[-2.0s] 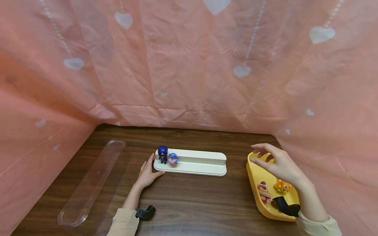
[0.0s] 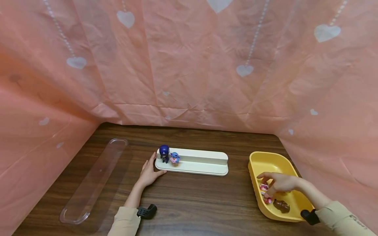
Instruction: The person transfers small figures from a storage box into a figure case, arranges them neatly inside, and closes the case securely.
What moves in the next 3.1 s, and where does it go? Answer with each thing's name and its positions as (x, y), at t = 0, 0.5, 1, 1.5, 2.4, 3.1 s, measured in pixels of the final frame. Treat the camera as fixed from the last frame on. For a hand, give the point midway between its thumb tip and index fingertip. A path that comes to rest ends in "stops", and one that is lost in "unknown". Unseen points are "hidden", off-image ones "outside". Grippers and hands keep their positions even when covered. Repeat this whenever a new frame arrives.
pink bear figure with orange swim ring: (265, 193) (266, 193) (265, 189) (266, 181) (264, 169) (255, 162)
right hand: (265, 187) (267, 190) (268, 186) (269, 177) (264, 171) (256, 164)

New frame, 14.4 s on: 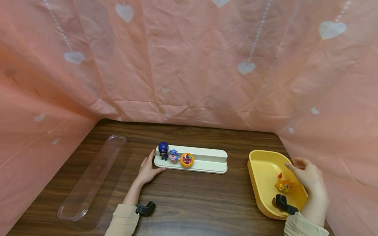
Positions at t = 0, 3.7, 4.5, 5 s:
orange dragon figure with red-tipped tail: (283, 185) (282, 191) (276, 173) (272, 166)
right hand: (294, 161) (288, 179) (287, 165) (283, 158)

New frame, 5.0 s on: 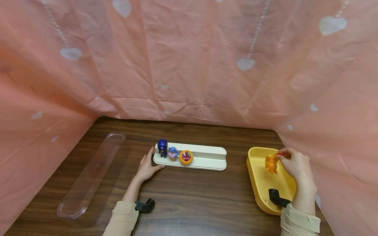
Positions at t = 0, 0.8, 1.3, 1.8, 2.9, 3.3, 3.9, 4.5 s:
orange dragon figure with red-tipped tail: (271, 163) (260, 154) (246, 151) (233, 152) (210, 158) (206, 159) (203, 161) (201, 158)
right hand: (282, 155) (272, 144) (260, 143) (247, 145) (225, 153) (221, 156) (218, 158) (216, 160)

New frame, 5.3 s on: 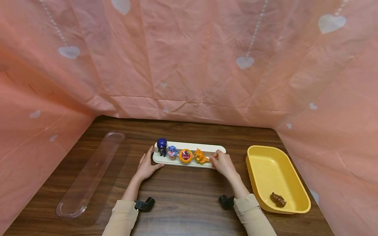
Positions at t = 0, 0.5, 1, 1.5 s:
right hand: (215, 159) (213, 160) (213, 161) (204, 155)

